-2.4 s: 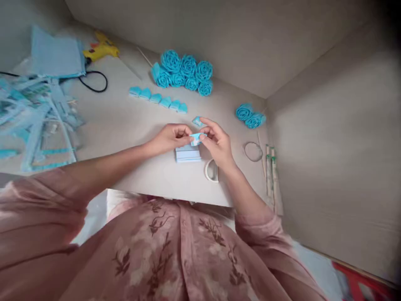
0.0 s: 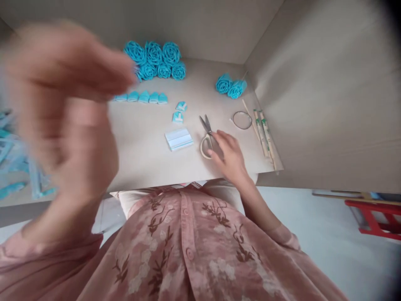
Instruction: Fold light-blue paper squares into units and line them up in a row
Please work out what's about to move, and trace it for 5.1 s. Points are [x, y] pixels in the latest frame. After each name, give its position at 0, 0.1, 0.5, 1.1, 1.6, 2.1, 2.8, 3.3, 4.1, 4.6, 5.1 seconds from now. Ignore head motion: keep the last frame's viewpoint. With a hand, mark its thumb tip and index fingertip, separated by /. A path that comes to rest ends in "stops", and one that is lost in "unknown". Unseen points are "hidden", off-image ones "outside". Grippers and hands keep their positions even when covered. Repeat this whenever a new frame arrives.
white-handled scissors: [209, 135] [208, 136] [225, 140] [233, 139] stops
folded blue paper unit with white tape: [178, 117] [178, 117] [178, 117] [180, 116] [145, 106] [136, 115] stops
folded blue paper unit: [182, 106] [182, 106] [182, 106] [182, 105] [145, 95] [133, 103] [133, 103] [142, 103] [164, 91] [153, 93] [150, 95]
folded blue paper unit: [163, 99] [163, 99] [163, 99] [163, 99] [163, 99] [163, 99] [140, 103] [126, 105] [144, 98] [143, 96] [144, 100]
folded blue paper unit: [154, 98] [154, 98] [154, 98] [154, 98] hidden hidden hidden [117, 108] hidden hidden hidden
folded blue paper unit: [122, 98] [122, 98] [122, 98] [122, 98] [122, 98] [106, 100] [98, 95] stops
right hand: [211, 149]/[211, 134] [206, 152]/[206, 139] [227, 152]/[224, 144] [226, 162]/[220, 153] [226, 165]/[221, 156] [227, 161]/[220, 152] [158, 111]/[143, 103] [148, 102]/[140, 104] [164, 94]/[161, 90] [155, 95]/[148, 88] [148, 103]/[135, 88]

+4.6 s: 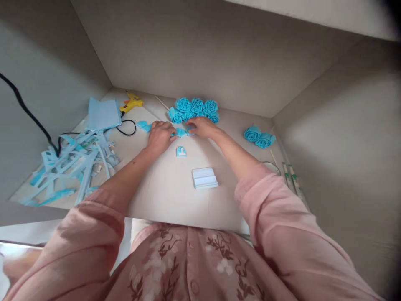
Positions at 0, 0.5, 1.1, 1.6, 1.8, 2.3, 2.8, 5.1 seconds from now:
folded blue paper unit: [188, 130] [186, 132] [199, 138] [198, 139] [198, 139] [198, 139] [198, 138] [194, 137]
folded blue paper unit: [181, 132] [180, 135] [186, 139] [186, 139] [187, 138] stops
folded blue paper unit: [156, 133] [156, 133] [156, 133] [156, 133] [156, 133] [156, 133] [160, 133] [164, 131]
left hand: [177, 136]/[176, 135] [177, 138]/[180, 136] [161, 129]/[163, 125] [165, 137]/[165, 135] [168, 137]/[168, 135] [154, 125]/[155, 122] [161, 133]/[163, 130] unknown
right hand: [190, 132]/[185, 126] [183, 137]/[176, 124] [201, 141]/[198, 132] [196, 146]/[193, 136] [185, 142]/[184, 130] [195, 139]/[189, 124] [198, 142]/[194, 127] [242, 158]/[238, 152]

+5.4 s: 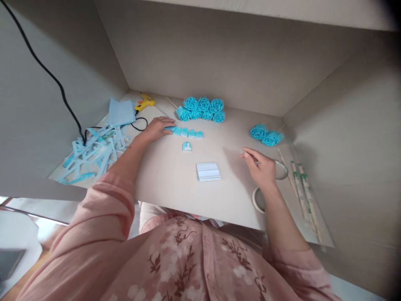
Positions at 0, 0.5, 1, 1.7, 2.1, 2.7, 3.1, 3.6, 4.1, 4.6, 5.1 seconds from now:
light-blue paper square: [208, 171] [208, 171] [208, 171] [208, 171] [208, 171] [208, 171] [208, 171] [208, 171] [208, 171] [210, 165] [212, 163]
left hand: [172, 132]/[176, 127] [176, 135]/[178, 127] [180, 135]/[182, 130] [187, 140]/[189, 136] [192, 136]/[195, 131] [203, 141]/[209, 133] [216, 146]/[221, 137] [209, 152]/[204, 157] [211, 158]/[211, 157] [209, 161]/[213, 153] [209, 157]/[207, 155]
right hand: [245, 154]/[241, 149] [245, 155]/[240, 150] [244, 155]/[239, 150] [243, 155]/[238, 151] [243, 155]/[237, 150] [241, 156]/[235, 151] [239, 156]/[232, 155] [227, 160]/[223, 161] [209, 165]/[212, 163] [215, 160]/[213, 161] [216, 156]/[213, 153]

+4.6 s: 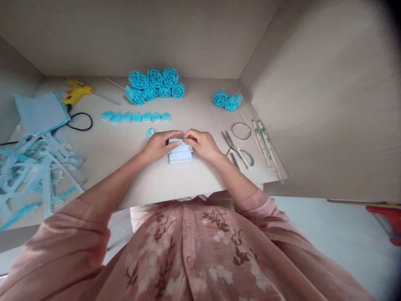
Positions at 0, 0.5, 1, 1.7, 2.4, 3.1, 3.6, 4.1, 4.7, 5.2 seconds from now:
white-handled scissors: [234, 148] [234, 148] [234, 148] [234, 148] [234, 151] [212, 166] [194, 164] [190, 152] [189, 157] hidden
thin white tape roll: [241, 130] [241, 130] [240, 132] [195, 147] [182, 122] [183, 122] [184, 123] [193, 131] [193, 135] [186, 131]
light-blue paper square: [180, 146] [180, 144] [182, 150] [172, 159] stops
left hand: [180, 143]/[182, 133] [178, 139]/[176, 137] [180, 144]/[171, 149] [186, 148]/[194, 145] [173, 124]/[176, 131] [173, 125]/[178, 130] [174, 126]/[180, 132] [182, 138]/[186, 146] [184, 141]/[183, 148] [177, 131]/[176, 142]
right hand: [185, 140]/[184, 142] [185, 135]/[182, 133] [234, 130]/[230, 125] [201, 148]/[199, 149] [233, 159]/[238, 149] [220, 167]/[201, 166] [205, 162]/[187, 165] [198, 150]/[184, 153] [196, 158]/[183, 162] unknown

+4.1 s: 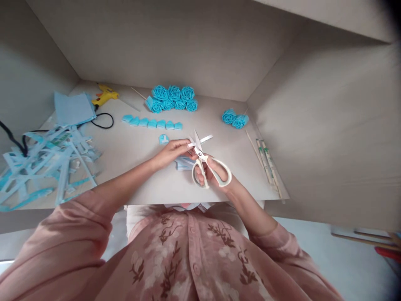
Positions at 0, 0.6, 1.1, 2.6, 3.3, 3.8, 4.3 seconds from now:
white-handled scissors: [202, 157] [201, 162] hidden [205, 162] [192, 171] [207, 169] [205, 168]
left hand: [194, 146]/[195, 153] [195, 148]/[192, 155] [190, 139]/[187, 149] [193, 148]/[191, 157] [193, 143]/[189, 154] [188, 139]/[187, 156] [191, 146]/[187, 159]
right hand: [208, 157]/[193, 159] [206, 164]/[191, 167] unknown

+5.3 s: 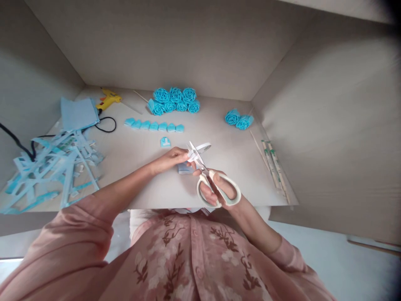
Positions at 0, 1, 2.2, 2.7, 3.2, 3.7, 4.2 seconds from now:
thin white tape roll: [201, 149] [206, 146] [195, 148] [195, 141] [196, 146] [196, 148] hidden
left hand: [191, 155]/[192, 168] [196, 155]/[198, 161] [189, 140]/[189, 152] [188, 142]/[193, 146] [190, 141]/[182, 154] [191, 140]/[178, 157] unknown

